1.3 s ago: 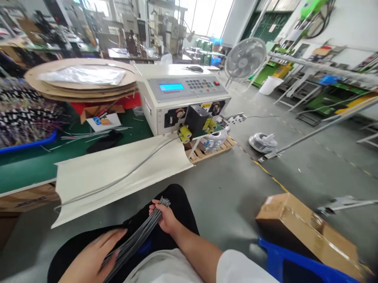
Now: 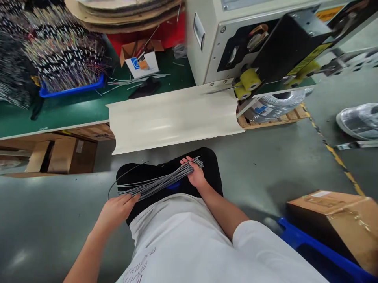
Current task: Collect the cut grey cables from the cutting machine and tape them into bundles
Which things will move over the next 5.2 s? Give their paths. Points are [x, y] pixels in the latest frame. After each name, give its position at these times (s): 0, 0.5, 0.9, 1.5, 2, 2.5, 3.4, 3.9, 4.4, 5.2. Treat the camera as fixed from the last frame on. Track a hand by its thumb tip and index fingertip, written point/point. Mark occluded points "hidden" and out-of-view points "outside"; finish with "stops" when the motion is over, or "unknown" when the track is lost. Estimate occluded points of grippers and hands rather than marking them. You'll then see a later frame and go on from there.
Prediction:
cut grey cable: [121, 197] [119, 194] [121, 187] hidden hidden hidden hidden hidden hidden hidden
cut grey cable: [220, 90] [220, 90] [220, 90] [220, 90] [159, 133] [136, 180] [122, 198] hidden hidden hidden
cut grey cable: hidden hidden hidden hidden hidden hidden [182, 120] [182, 120] [182, 120] [137, 151]
left hand: [131, 202]/[138, 196] [126, 198]/[130, 191] [111, 198]/[115, 184] [131, 182]/[134, 177] [168, 147]/[160, 129] [127, 184]/[135, 178] [137, 202]/[139, 198] unknown
right hand: [190, 162]/[188, 158] [190, 160]/[189, 159] [187, 160]/[187, 159] [188, 160]/[187, 158] [190, 161]/[188, 159] [190, 161]/[187, 158] [191, 168]/[194, 168] [190, 162]/[189, 160] stops

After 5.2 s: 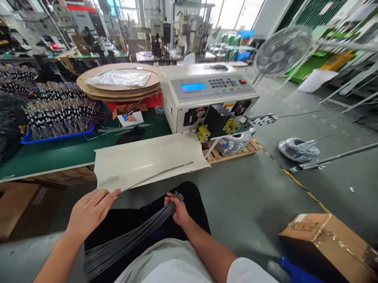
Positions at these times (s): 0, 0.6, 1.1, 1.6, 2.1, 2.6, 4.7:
bundle of grey cables: [136, 236] [144, 228] [140, 228] [139, 233] [142, 233] [144, 231] [132, 240]
cut grey cable: [121, 191] [107, 243] [79, 249] hidden hidden hidden hidden
cut grey cable: hidden [154, 159] [154, 159] [154, 159] [143, 164] [141, 182] hidden
left hand: [113, 201]/[120, 192] [112, 252]/[122, 242] [79, 259]/[85, 245] [85, 260]/[89, 260] [155, 173]/[149, 157] [137, 189]/[138, 178] [81, 272]/[83, 260]

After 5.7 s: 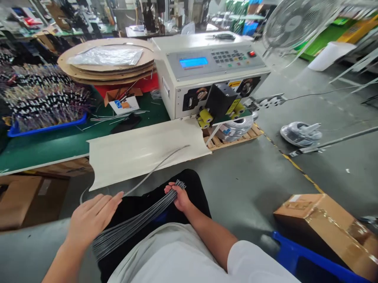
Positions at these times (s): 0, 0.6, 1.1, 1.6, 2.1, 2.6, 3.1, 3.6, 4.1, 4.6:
cut grey cable: [124, 196] [100, 242] [52, 263] hidden hidden hidden hidden hidden hidden hidden
cut grey cable: hidden [180, 128] [180, 128] [180, 128] [146, 160] [127, 181] [93, 245] [88, 253] hidden hidden
left hand: [117, 201]/[123, 193] [126, 238]/[128, 233] [78, 255]/[82, 245] [104, 232]/[115, 218] [152, 169]/[149, 153] [118, 188]/[122, 182] [104, 249]/[110, 243] [103, 255]/[107, 250] unknown

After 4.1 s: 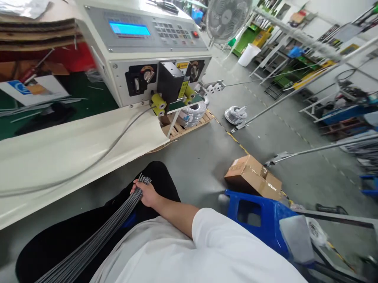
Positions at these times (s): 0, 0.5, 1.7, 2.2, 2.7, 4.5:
bundle of grey cables: [100, 236] [108, 229] [103, 231] [101, 231] [115, 221] [100, 233]
cut grey cable: [83, 171] [83, 171] hidden outside outside hidden

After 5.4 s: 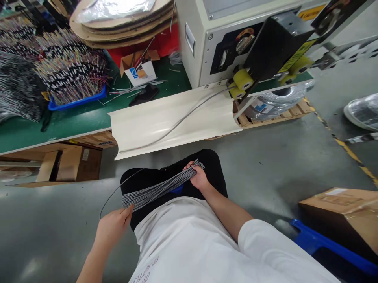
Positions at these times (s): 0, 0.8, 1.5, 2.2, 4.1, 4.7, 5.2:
bundle of grey cables: [162, 188] [159, 190] [164, 188] [167, 184] [171, 185] [160, 190] [161, 187]
cut grey cable: [176, 125] [176, 125] [160, 135] [137, 193] hidden hidden hidden
cut grey cable: hidden hidden hidden hidden hidden [136, 167] [130, 205]
left hand: [128, 212]/[133, 206] [109, 210]/[110, 205] [171, 148]/[166, 130] [146, 196]/[149, 191] unknown

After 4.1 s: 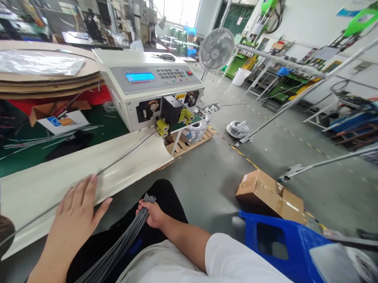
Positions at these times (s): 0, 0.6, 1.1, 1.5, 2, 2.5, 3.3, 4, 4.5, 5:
bundle of grey cables: [121, 245] [104, 264] [105, 258] [116, 245] [99, 266] outside [112, 257] [107, 259] [120, 245] [117, 254]
cut grey cable: hidden [53, 249] outside outside [109, 250] [98, 236] [113, 236] [117, 228] hidden hidden
cut grey cable: hidden hidden [146, 134] [146, 134] [146, 134] [146, 134] [95, 209] outside hidden hidden
right hand: [142, 203]/[141, 202] [141, 202]/[139, 200] [140, 205]/[139, 202] [141, 208]/[141, 203] [141, 205]/[140, 203] [139, 205]/[139, 203] [141, 201]/[139, 204] [142, 202]/[140, 202] [136, 217]/[139, 218] [155, 193]/[156, 193]

